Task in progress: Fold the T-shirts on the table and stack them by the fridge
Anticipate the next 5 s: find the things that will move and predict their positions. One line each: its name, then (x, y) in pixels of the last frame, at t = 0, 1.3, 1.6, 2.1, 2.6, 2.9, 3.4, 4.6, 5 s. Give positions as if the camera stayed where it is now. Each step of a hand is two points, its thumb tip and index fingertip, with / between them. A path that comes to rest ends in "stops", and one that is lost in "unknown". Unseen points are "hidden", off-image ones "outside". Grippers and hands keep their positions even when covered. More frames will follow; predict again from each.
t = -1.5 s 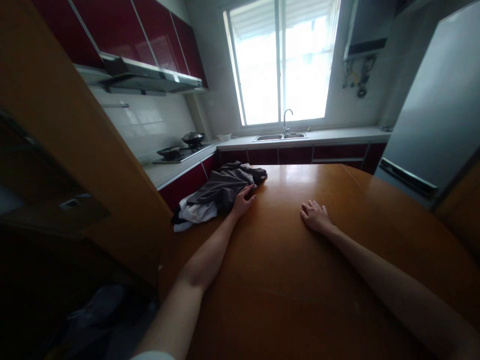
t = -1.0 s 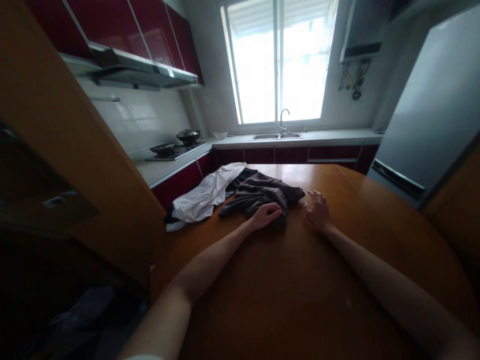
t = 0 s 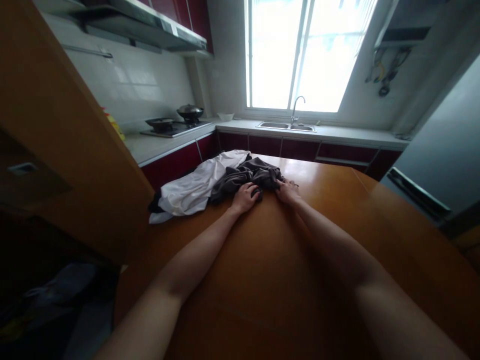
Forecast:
dark gray printed T-shirt: (251, 177) (303, 203) (303, 206) (309, 207) (312, 207) (299, 210) (300, 212) (286, 233) (297, 216)
left hand: (259, 193)/(259, 188) (258, 191)/(266, 189) (278, 210)/(286, 212) (283, 219)/(289, 220) (279, 216)/(282, 219) (210, 188)/(210, 187) (266, 256)/(269, 254) (261, 191)/(258, 188) (266, 166)/(264, 159)
right hand: (276, 189)/(276, 180) (333, 209)/(334, 202) (353, 207)/(351, 205) (380, 213)/(371, 208) (334, 241)/(338, 241) (329, 247)/(331, 249) (348, 242)/(338, 229) (303, 190)/(304, 184) (336, 186)/(342, 183)

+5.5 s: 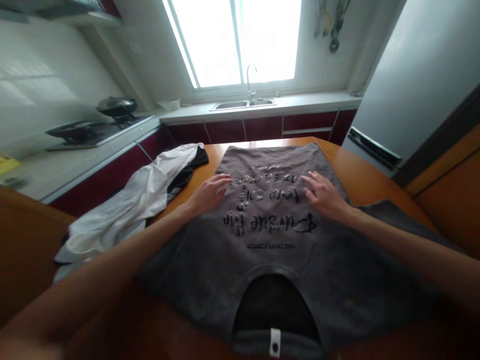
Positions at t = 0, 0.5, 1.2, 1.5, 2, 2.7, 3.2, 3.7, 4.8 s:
dark gray printed T-shirt: (270, 203) (270, 203) (270, 218) (271, 219) (271, 221) (272, 219) (271, 215) stops
left hand: (227, 189)/(234, 183) (215, 300)/(235, 271) (162, 239)/(162, 229) unknown
right hand: (304, 190)/(300, 178) (317, 315)/(294, 281) (332, 219)/(324, 206) (330, 204)/(325, 195) (321, 204)/(324, 192) (307, 161)/(316, 158) (296, 158)/(303, 153) (298, 153)/(306, 150) (293, 334)/(284, 280)

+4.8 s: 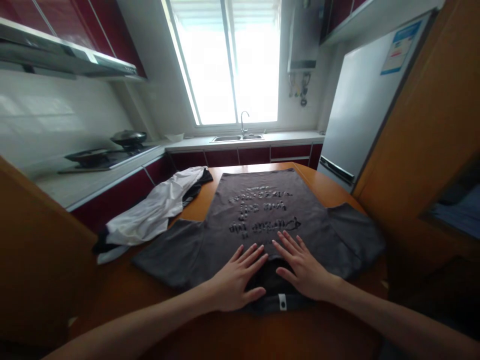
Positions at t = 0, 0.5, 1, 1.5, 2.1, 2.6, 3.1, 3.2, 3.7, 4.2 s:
left hand: (264, 292)/(271, 253) (259, 273)/(260, 244) (248, 255)/(245, 235) (240, 248)/(238, 231) (197, 231)/(205, 223) (147, 253)/(138, 256) (155, 252)/(144, 255) (155, 250)/(147, 253) (194, 220)/(189, 228) (207, 227)/(211, 227)
right hand: (279, 272)/(272, 245) (274, 262)/(272, 239) (259, 239)/(261, 224) (261, 238)/(263, 225) (262, 236)/(264, 225) (265, 235)/(266, 225) (265, 236)/(266, 226) (264, 236)/(265, 227) (262, 233)/(261, 225) (259, 238)/(256, 233)

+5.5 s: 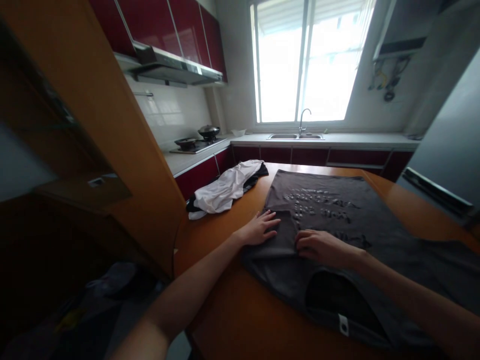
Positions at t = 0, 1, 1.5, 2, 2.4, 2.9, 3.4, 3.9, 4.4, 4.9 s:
left hand: (277, 233)/(282, 221) (265, 214)/(269, 207) (264, 209)/(263, 207) (286, 223)/(287, 211) (290, 222)/(293, 210) (289, 228)/(293, 216) (289, 231)/(293, 217) stops
right hand: (302, 249)/(300, 253) (290, 207)/(287, 206) (303, 243)/(298, 236) (294, 261)/(289, 237) (293, 268)/(285, 243) (295, 271)/(285, 248) (259, 304)/(250, 279) (241, 298)/(245, 287) (242, 306)/(239, 277) (243, 293)/(242, 266)

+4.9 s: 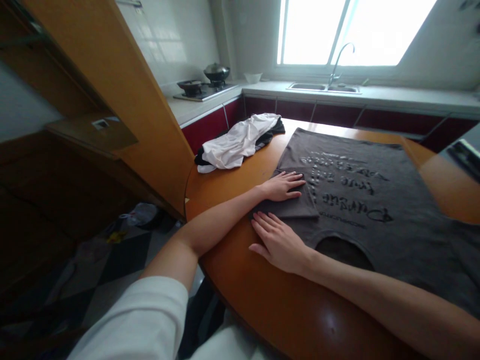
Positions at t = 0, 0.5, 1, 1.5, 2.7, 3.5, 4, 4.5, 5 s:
dark gray printed T-shirt: (342, 188) (342, 188) (342, 188) (342, 188) (342, 188) (333, 178) (376, 182) (376, 182) (360, 180)
left hand: (300, 195)/(307, 183) (301, 189)/(306, 178) (290, 178)/(290, 167) (302, 193)/(305, 179) (295, 186)/(299, 174) (298, 177)/(308, 166) (299, 180)/(309, 171) (327, 212)/(339, 211) (385, 256)/(405, 255)
right hand: (249, 244)/(249, 221) (248, 243)/(252, 219) (248, 244)/(251, 221) (247, 243)/(251, 219) (332, 209)/(326, 194) outside outside/(458, 231) (443, 190)/(429, 187) (427, 193)/(425, 206)

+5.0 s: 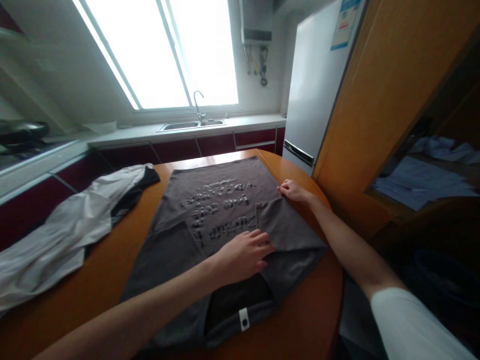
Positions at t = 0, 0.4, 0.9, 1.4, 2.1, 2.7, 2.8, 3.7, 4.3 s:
left hand: (267, 266)/(276, 253) (278, 235)/(280, 235) (267, 264)/(273, 255) (170, 250)/(180, 242) (174, 263)/(183, 253) (166, 255)/(171, 244) (166, 255)/(171, 244) (163, 257)/(168, 250) (139, 257)/(144, 257)
right hand: (277, 188)/(282, 196) (278, 186)/(287, 194) (266, 203)/(268, 202) (278, 199)/(275, 192) (250, 225)/(256, 205) (261, 205)/(273, 191) (261, 208)/(274, 196) (258, 214)/(267, 200) (260, 215)/(267, 202)

